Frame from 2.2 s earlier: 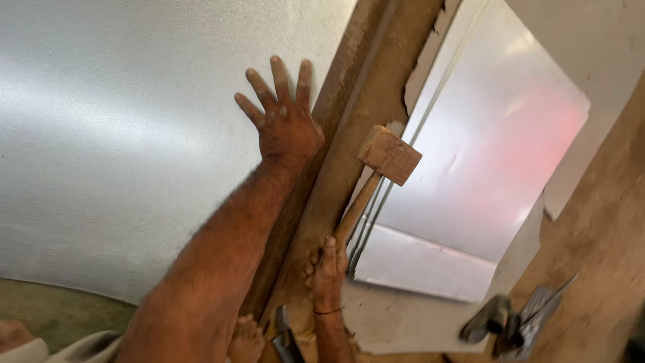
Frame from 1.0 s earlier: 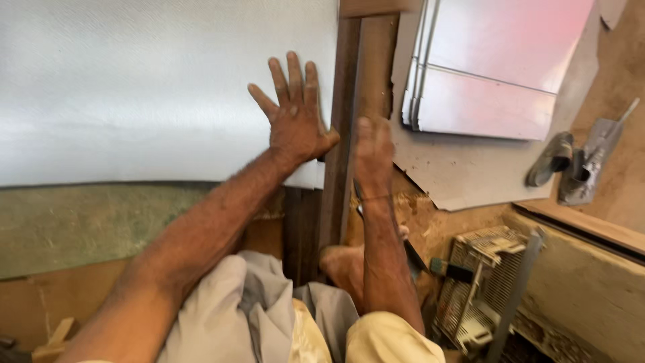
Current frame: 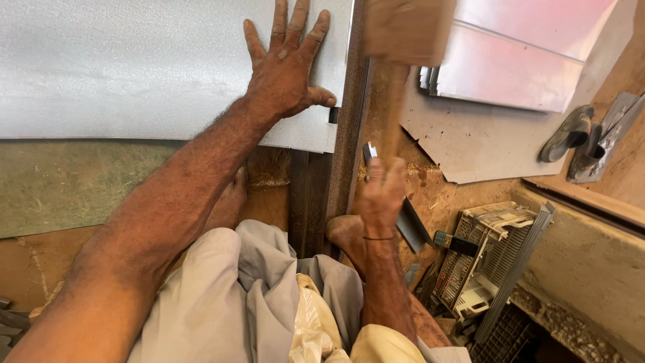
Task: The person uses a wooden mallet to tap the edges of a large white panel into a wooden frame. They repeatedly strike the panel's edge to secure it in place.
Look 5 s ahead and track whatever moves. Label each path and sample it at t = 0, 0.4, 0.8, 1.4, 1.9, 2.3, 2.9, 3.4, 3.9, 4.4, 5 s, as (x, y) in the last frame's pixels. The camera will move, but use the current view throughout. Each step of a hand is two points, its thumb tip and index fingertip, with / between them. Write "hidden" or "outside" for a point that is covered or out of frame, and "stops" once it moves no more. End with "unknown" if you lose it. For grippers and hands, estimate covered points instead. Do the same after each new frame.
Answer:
wooden mallet: (400, 63) (459, 133) (495, 141) (420, 99) (444, 72) (406, 31) outside outside outside outside outside
large silvery-white metal sheet with notched corner: (156, 63) (156, 80) (162, 78) (167, 61) (168, 55) (166, 40) (160, 2) outside outside outside outside
left hand: (330, 106)/(324, 15) (331, 104)/(320, 19) (333, 103)/(316, 22) (334, 95)/(333, 11) (333, 99)/(337, 14) (334, 96)/(339, 7) (351, 58)/outside (353, 9)/outside outside outside outside
right hand: (382, 159)/(385, 159) (387, 191)/(381, 186) (408, 193)/(394, 186) (374, 171)/(372, 184) (362, 153)/(375, 151) (366, 126)/(377, 126) (367, 78)/(376, 87) (391, 44)/(414, 42) (382, 9)/(396, 9) outside outside

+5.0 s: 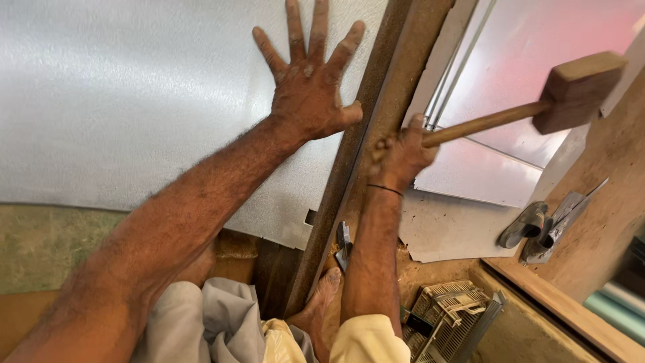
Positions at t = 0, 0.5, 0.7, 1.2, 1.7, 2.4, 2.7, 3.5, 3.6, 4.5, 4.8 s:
wooden mallet: (542, 107) (424, 130) (420, 193) (420, 193) (420, 193) (370, 171) (381, 243) (309, 329) (324, 344) (320, 337) outside
large silvery-white metal sheet with notched corner: (161, 96) outside outside outside (58, 46) (147, 192) (157, 210) (162, 222) (162, 222) (164, 222) (144, 201)
left hand: (348, 108)/(357, 28) (310, 131)/(292, 68) (204, 201)/(208, 211) (137, 216)/(144, 222) (146, 220)/(155, 221) (254, 268)/(261, 264) (256, 267)/(264, 264) (261, 270)/(268, 266) (261, 269)/(267, 265) (260, 268)/(266, 263) (259, 262)/(265, 258)
right hand: (406, 116)/(399, 127) (356, 170)/(382, 161) (317, 174)/(327, 165) (299, 188)/(301, 185) (306, 200)/(306, 198) (346, 176)/(361, 173) (345, 252)/(349, 253) (300, 355)/(291, 348) outside/(298, 353) (299, 357)/(309, 340) (314, 355)/(307, 343)

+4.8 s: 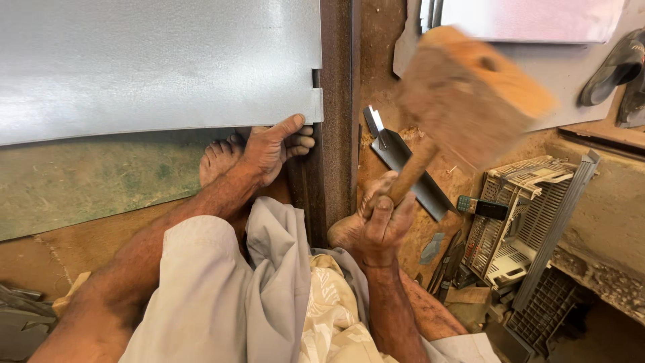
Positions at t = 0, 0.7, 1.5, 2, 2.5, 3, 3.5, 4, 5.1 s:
wooden mallet: (439, 141) (455, 40) outside outside outside outside hidden hidden hidden
large silvery-white metal sheet with notched corner: (159, 65) (129, 42) outside outside outside outside outside outside outside
left hand: (298, 120)/(304, 123) (295, 113)/(302, 120) (306, 97)/(306, 130) (342, 9)/(317, 3) outside outside outside outside outside
right hand: (382, 199)/(373, 196) (386, 132)/(391, 122) (373, 32)/(376, 43) outside outside outside outside outside outside

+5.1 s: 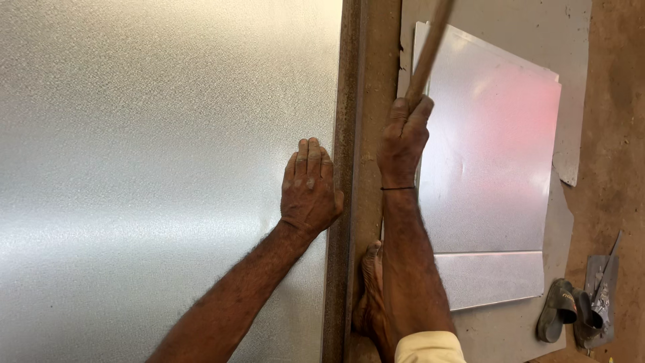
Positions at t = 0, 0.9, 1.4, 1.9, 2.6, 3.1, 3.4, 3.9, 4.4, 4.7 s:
wooden mallet: (438, 25) outside outside outside outside outside (394, 25) (388, 80) stops
large silvery-white metal sheet with notched corner: (161, 171) (162, 142) (162, 116) (159, 87) (158, 44) (154, 52) (149, 100) (91, 167) (47, 221) (35, 210)
left hand: (330, 182)/(319, 146) (332, 54)/(326, 28) (333, 50)/(325, 22) (335, 46)/(326, 16) (333, 44)/(325, 14) (330, 48)/(322, 17) (329, 43)/(319, 12) (249, 267)/(249, 258) outside outside
right hand: (398, 98)/(402, 97) (403, 34)/(414, 29) outside outside outside outside (372, 108)/(389, 98) (304, 301)/(309, 288) (307, 315)/(308, 305) (305, 309)/(305, 311)

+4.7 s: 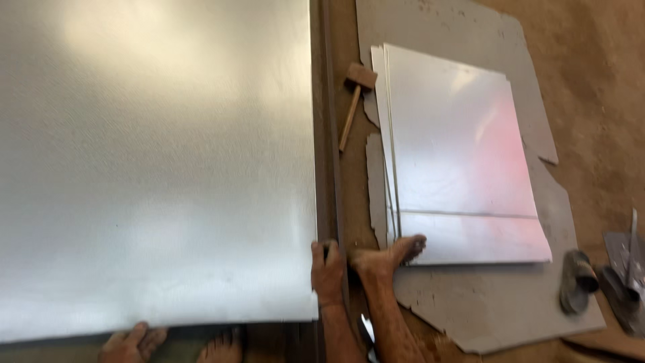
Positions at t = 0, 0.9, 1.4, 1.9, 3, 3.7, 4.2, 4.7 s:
wooden mallet: (357, 93) (357, 93) (346, 149) (369, 167) (346, 301) (350, 328) (355, 345) (342, 345)
large silvery-white metal sheet with notched corner: (156, 156) (195, 230) (209, 223) (237, 223) (213, 288) (216, 292) (222, 283) (229, 294)
left hand: (137, 302)/(142, 293) (272, 318)/(284, 319) (289, 321)/(299, 329) (278, 314)/(291, 320) (300, 333)/(306, 334) (305, 335)/(312, 334) (304, 334)/(309, 330) (305, 329)/(309, 325)
right hand: (316, 236)/(317, 246) (318, 248)/(310, 254) (353, 162)/(353, 150) (358, 179)/(362, 176) outside outside outside outside

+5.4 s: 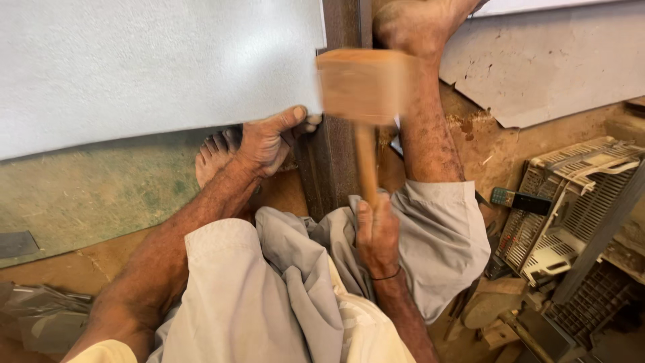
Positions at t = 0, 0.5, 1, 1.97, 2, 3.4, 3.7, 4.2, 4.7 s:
wooden mallet: (364, 121) (406, 112) (364, 60) (376, 34) (385, 33) (496, 216) (578, 353) outside hidden
large silvery-white metal sheet with notched corner: (159, 67) outside outside outside outside hidden hidden hidden hidden
left hand: (299, 108)/(303, 100) (293, 101)/(298, 118) (309, 56)/(287, 28) (300, 44)/(281, 19) (300, 42)/(280, 19) (216, 121)/(257, 71) (163, 240)/(164, 209) (154, 260)/(148, 243) unknown
right hand: (382, 208)/(375, 211) (382, 197)/(381, 200) (374, 165)/(370, 171) (380, 139)/(364, 159) (382, 136)/(365, 157) (400, 309)/(383, 299) outside outside unknown

